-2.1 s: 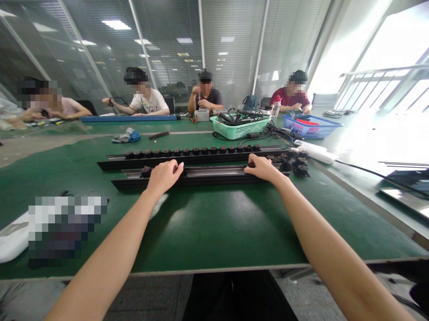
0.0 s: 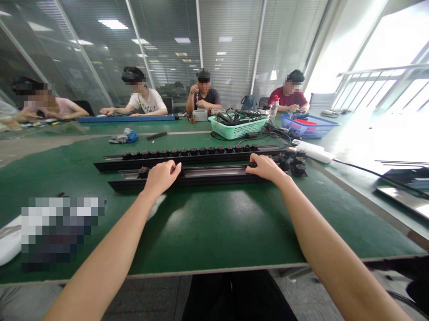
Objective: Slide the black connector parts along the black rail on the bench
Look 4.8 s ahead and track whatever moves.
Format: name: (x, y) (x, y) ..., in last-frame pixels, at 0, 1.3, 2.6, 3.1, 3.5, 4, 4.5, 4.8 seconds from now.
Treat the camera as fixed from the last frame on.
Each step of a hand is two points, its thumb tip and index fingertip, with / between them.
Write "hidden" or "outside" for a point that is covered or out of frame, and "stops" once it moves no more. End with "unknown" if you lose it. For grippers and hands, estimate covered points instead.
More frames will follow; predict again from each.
small black connector part: (253, 165) (257, 164) (261, 165) (262, 165) stops
right hand: (247, 168)/(251, 166) (251, 168)/(255, 165) (253, 168)/(259, 166) (254, 168)/(262, 165) (255, 168)/(264, 165) stops

